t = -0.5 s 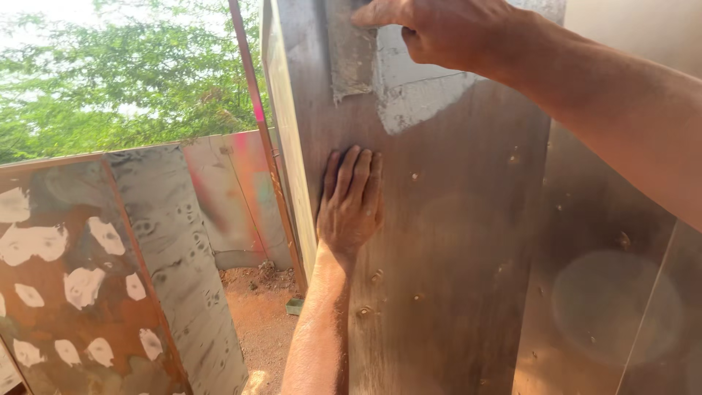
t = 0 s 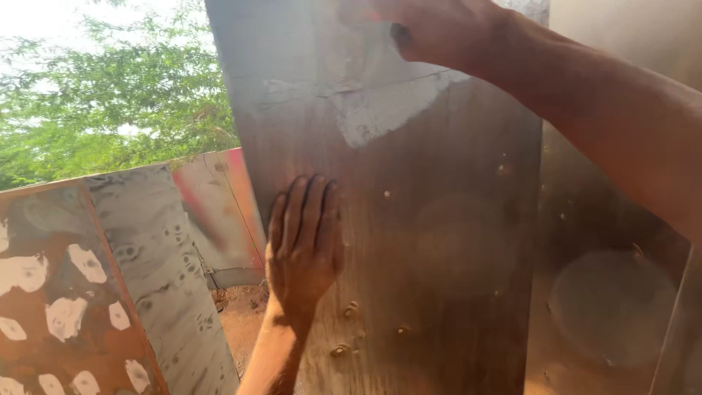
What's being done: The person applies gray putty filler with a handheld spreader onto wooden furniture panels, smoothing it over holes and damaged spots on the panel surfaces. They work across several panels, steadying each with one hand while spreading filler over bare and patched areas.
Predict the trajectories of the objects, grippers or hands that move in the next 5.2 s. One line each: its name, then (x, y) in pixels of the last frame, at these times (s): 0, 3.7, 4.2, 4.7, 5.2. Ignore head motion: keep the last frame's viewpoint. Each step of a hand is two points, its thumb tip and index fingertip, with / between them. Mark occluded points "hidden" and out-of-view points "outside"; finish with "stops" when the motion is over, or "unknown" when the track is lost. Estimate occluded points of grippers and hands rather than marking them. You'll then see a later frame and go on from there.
wide metal putty spreader: (335, 27) outside outside outside outside
left hand: (332, 216)/(330, 185) (322, 222)/(317, 194) (342, 216)/(339, 181) (350, 221)/(347, 178) (354, 222)/(345, 181)
right hand: (404, 30)/(361, 18) outside unknown

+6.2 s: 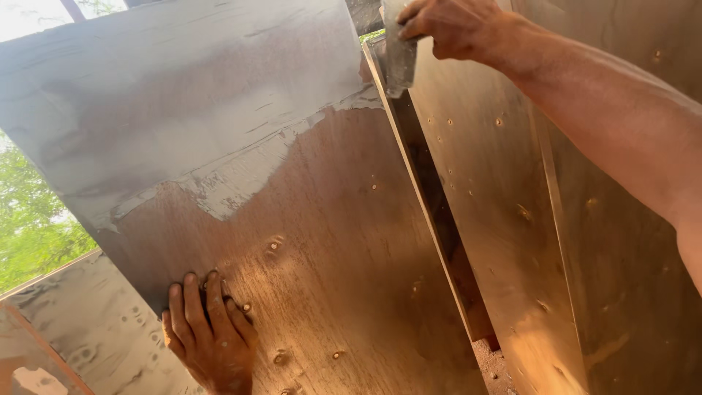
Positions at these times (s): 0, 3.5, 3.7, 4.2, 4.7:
wide metal putty spreader: (400, 31) (241, 68) (310, 29) (244, 207) (223, 224)
left hand: (225, 299)/(214, 273) (285, 316)/(273, 290) (282, 315)/(270, 289) (310, 318)/(298, 314) (299, 338)/(292, 337)
right hand: (433, 34)/(400, 35) (287, 32)/(271, 31) (342, 15)/(298, 13) (296, 227)/(249, 231) (272, 233)/(231, 242)

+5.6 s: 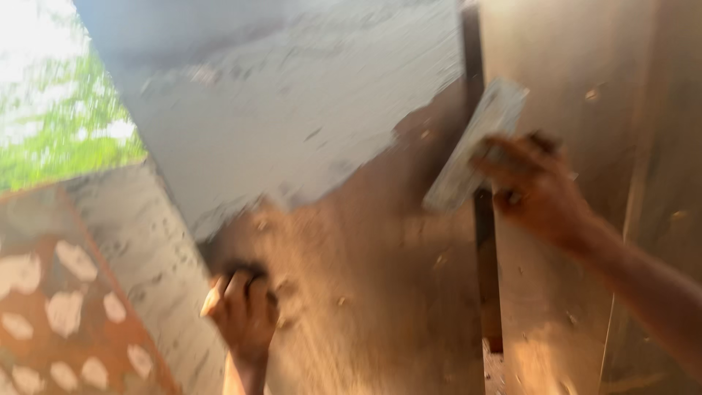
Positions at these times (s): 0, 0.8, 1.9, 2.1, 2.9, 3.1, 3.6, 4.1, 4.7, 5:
wide metal putty spreader: (478, 148) (205, 128) (467, 90) (370, 217) (410, 272) (323, 233) (347, 207) (477, 130) (393, 264) (257, 198)
left hand: (258, 289)/(262, 281) (296, 272)/(295, 260) (274, 293)/(281, 285) (280, 288)/(284, 281) (321, 312)/(318, 305) (318, 321)/(318, 310) (312, 323)/(313, 321) (277, 329)/(281, 332) (300, 322)/(299, 303) (307, 317)/(310, 299)
right hand: (503, 196)/(479, 166) (251, 135)/(217, 139) (491, 113)/(465, 97) (384, 249)/(369, 227) (425, 318)/(399, 294) (365, 269)/(330, 262) (385, 226)/(349, 224) (509, 156)/(478, 144) (422, 303)/(391, 287) (309, 213)/(278, 212)

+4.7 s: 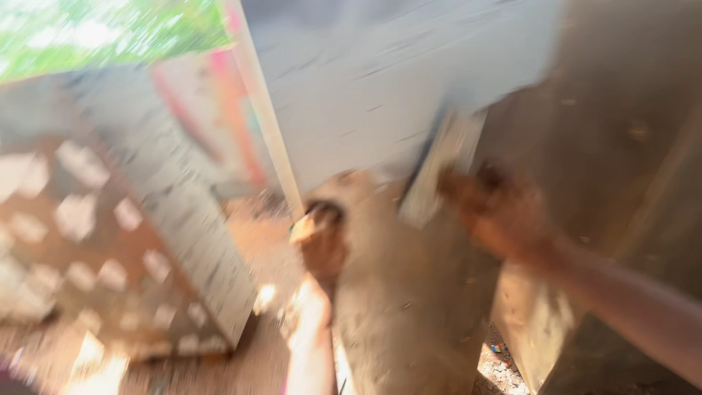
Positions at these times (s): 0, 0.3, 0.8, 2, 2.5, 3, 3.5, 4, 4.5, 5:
wide metal putty spreader: (444, 167) (323, 74) (357, 65) (436, 256) (429, 238) (500, 290) (503, 313) (427, 285) (355, 331) (433, 315)
left hand: (337, 223)/(337, 205) (351, 215)/(356, 197) (350, 222)/(354, 205) (333, 222)/(340, 209) (322, 230)/(329, 215) (269, 198)/(256, 190) (237, 209)/(226, 193) (322, 356)/(308, 348) outside (357, 334)/(325, 316)
right hand: (468, 207)/(441, 189) (379, 96)/(346, 92) (400, 80)/(369, 79) (437, 290)/(426, 270) (432, 273)/(419, 247) (499, 325)/(505, 297) (512, 350)/(513, 321) (427, 328)/(430, 302) (349, 369)/(351, 344) (439, 342)/(437, 318)

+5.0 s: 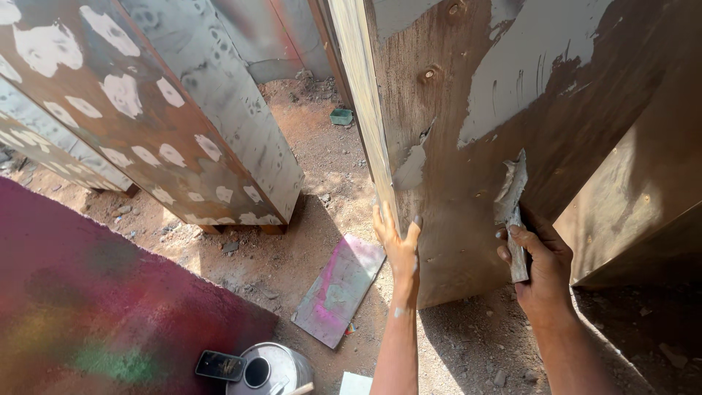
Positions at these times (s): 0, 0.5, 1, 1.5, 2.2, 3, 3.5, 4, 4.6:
wide metal putty spreader: (512, 203) (559, 169) (505, 40) (534, 12) (413, 32) outside (622, 80) outside outside
left hand: (418, 218)/(383, 200) (477, 182)/(456, 156) (444, 198)/(436, 173) (405, 127)/(353, 96) (401, 132)/(353, 85) (489, 155)/(531, 135) (507, 170)/(527, 144) (518, 169)/(529, 145) (487, 162)/(499, 151)
right hand: (515, 230)/(516, 206) (555, 209)/(568, 176) (488, 94)/(495, 62) (519, 93)/(521, 52) (470, 80)/(432, 72) outside (611, 126)/(604, 101) (475, 31)/(431, 16) outside

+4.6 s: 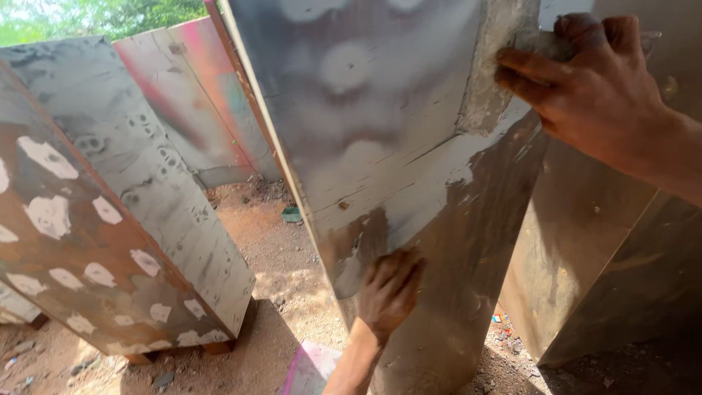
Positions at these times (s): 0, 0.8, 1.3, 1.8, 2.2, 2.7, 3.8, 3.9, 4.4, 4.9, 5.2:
wide metal putty spreader: (499, 53) (559, 156) (348, 55) (474, 212) (387, 120) (293, 54) (400, 66) (388, 98) (354, 237) (482, 164) (536, 104)
left hand: (415, 265)/(423, 254) (379, 150)/(292, 117) (289, 220)/(206, 174) (296, 243)/(246, 201) (336, 227)/(296, 191) (341, 235)/(300, 200) (336, 245)/(295, 207) (330, 262)/(295, 227) (374, 332)/(358, 311) (385, 330)/(358, 315) (384, 321)/(351, 310)
right hand: (539, 95)/(505, 71) (554, 195)/(568, 160) (332, 123)/(338, 73) (462, 247)/(471, 219) (429, 171)/(401, 150) (338, 84)/(308, 80) (413, 125)/(402, 92) (406, 157)/(389, 134) (384, 265)/(368, 258) (505, 185)/(491, 175) (578, 120)/(554, 120)

